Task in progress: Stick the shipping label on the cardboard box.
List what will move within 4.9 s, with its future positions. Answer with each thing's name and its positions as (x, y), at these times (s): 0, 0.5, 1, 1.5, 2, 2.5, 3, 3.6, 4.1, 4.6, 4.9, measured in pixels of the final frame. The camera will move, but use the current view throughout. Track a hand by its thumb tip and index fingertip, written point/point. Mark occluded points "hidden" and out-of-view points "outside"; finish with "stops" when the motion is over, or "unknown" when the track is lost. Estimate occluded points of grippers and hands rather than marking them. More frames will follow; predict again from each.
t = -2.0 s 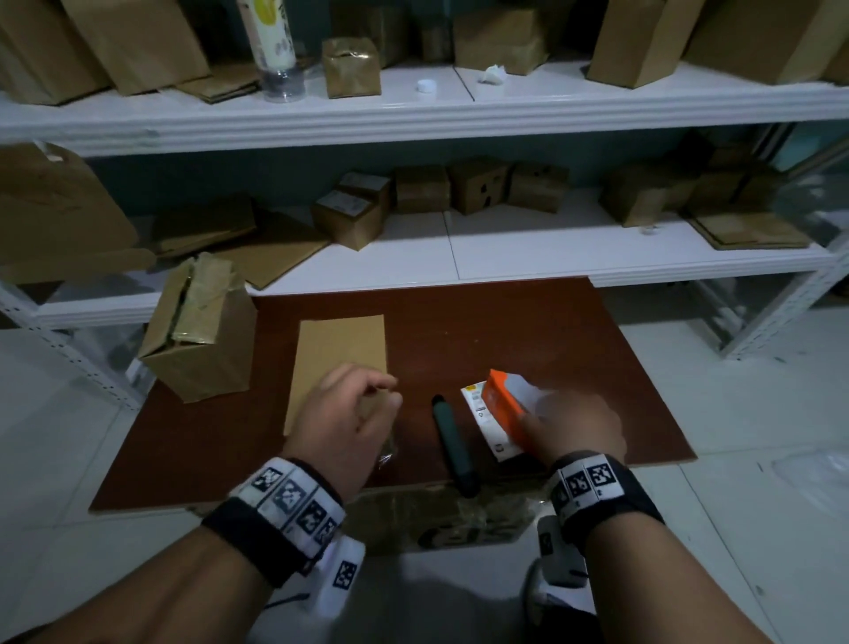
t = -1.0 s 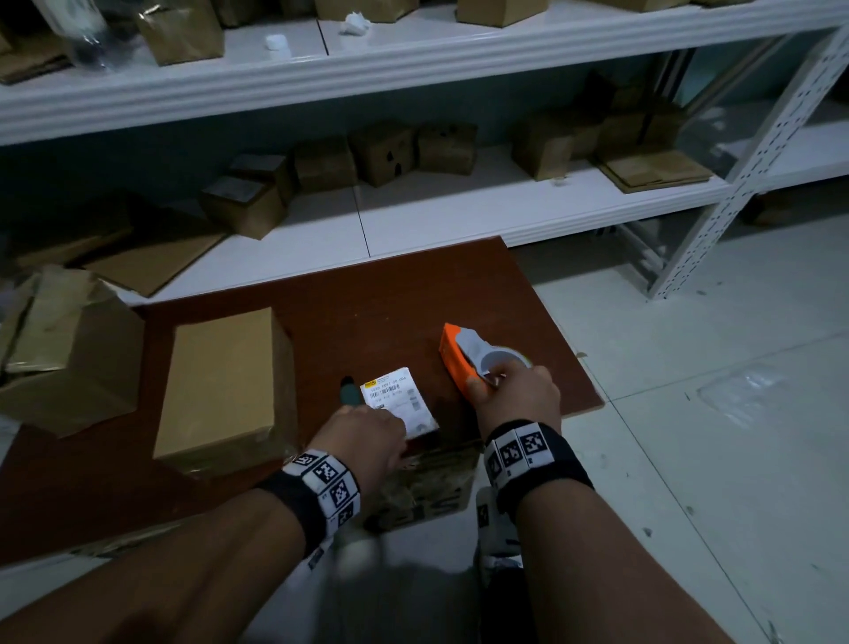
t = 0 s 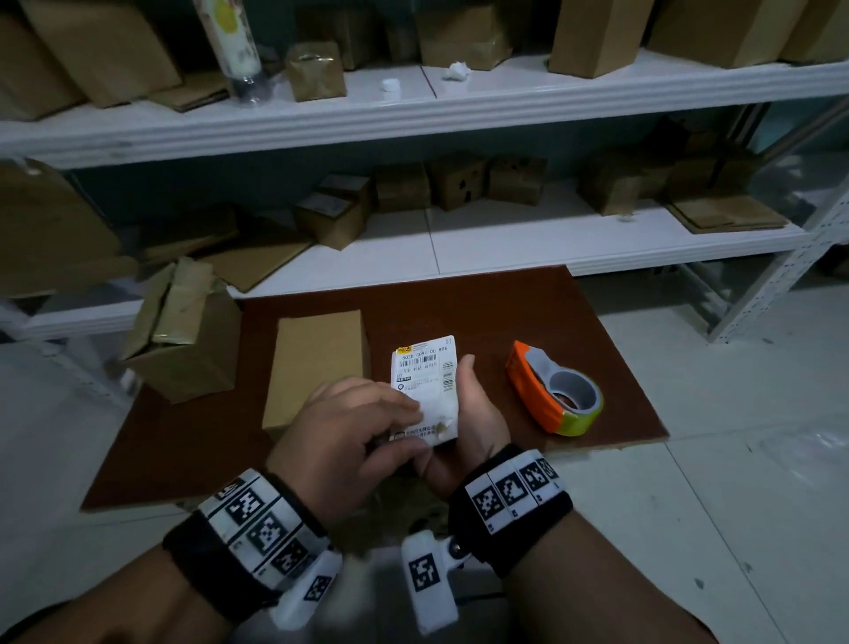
printed shipping label: (426, 388) (379, 387) (378, 396) (375, 397) (377, 397) (377, 390) (372, 387) (328, 385) (268, 353) (276, 358) (322, 353)
white label backing paper: hidden hidden hidden hidden hidden hidden hidden (376, 405) (408, 384) (465, 374) (456, 374)
left hand: (423, 438)/(420, 416) (388, 443)/(386, 426) (359, 402)/(353, 395) (340, 393)/(326, 386) (360, 409)/(353, 406) (356, 412)/(370, 412) (367, 427)/(360, 402) (313, 396)/(314, 377) (250, 350)/(246, 329) (257, 358)/(253, 334) (300, 367)/(279, 330)
right hand: (467, 353)/(392, 382) (404, 359)/(357, 399) (376, 369)/(355, 394) (367, 417)/(358, 378) (369, 404)/(358, 383) (373, 419)/(358, 377) (368, 407)/(356, 377) (390, 418)/(365, 385) (442, 395)/(428, 379) (469, 360)/(470, 380) (420, 358)/(414, 372)

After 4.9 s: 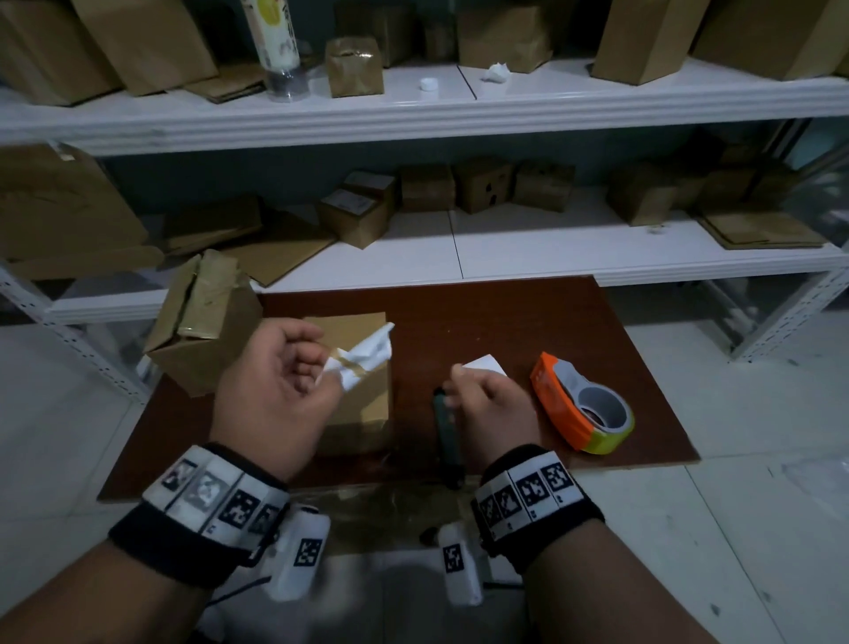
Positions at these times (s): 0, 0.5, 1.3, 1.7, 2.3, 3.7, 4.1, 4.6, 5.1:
printed shipping label: (358, 359) (376, 394) (324, 366) (327, 365) (330, 370) (337, 373) stops
left hand: (337, 373)/(320, 334) (385, 426)/(367, 378) (306, 326)/(281, 298) (326, 328)/(312, 293) (333, 342)/(318, 313) (359, 361)/(331, 309) (367, 333)/(338, 321) (344, 309)/(337, 319) (335, 335)/(334, 314)
right hand: (456, 368)/(448, 382) (397, 401)/(380, 395) (355, 381)/(357, 353) (351, 377)/(366, 369) (347, 386)/(359, 382) (307, 476)/(317, 400) (312, 469)/(317, 399) (321, 413)/(338, 368) (332, 433)/(346, 353)

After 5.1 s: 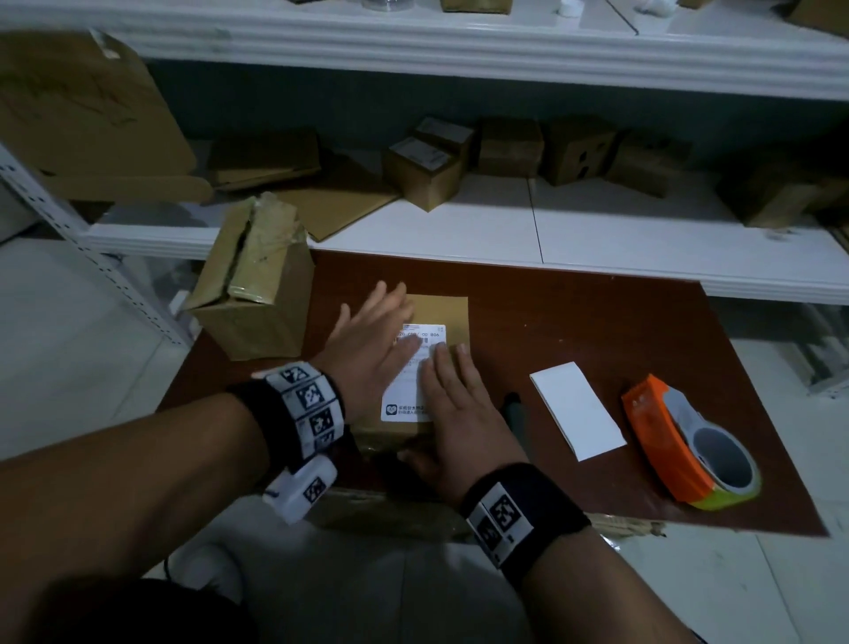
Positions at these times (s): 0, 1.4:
left hand: (419, 327)/(413, 296) (412, 391)/(399, 319)
right hand: (402, 444)/(427, 349) (437, 471)/(444, 405)

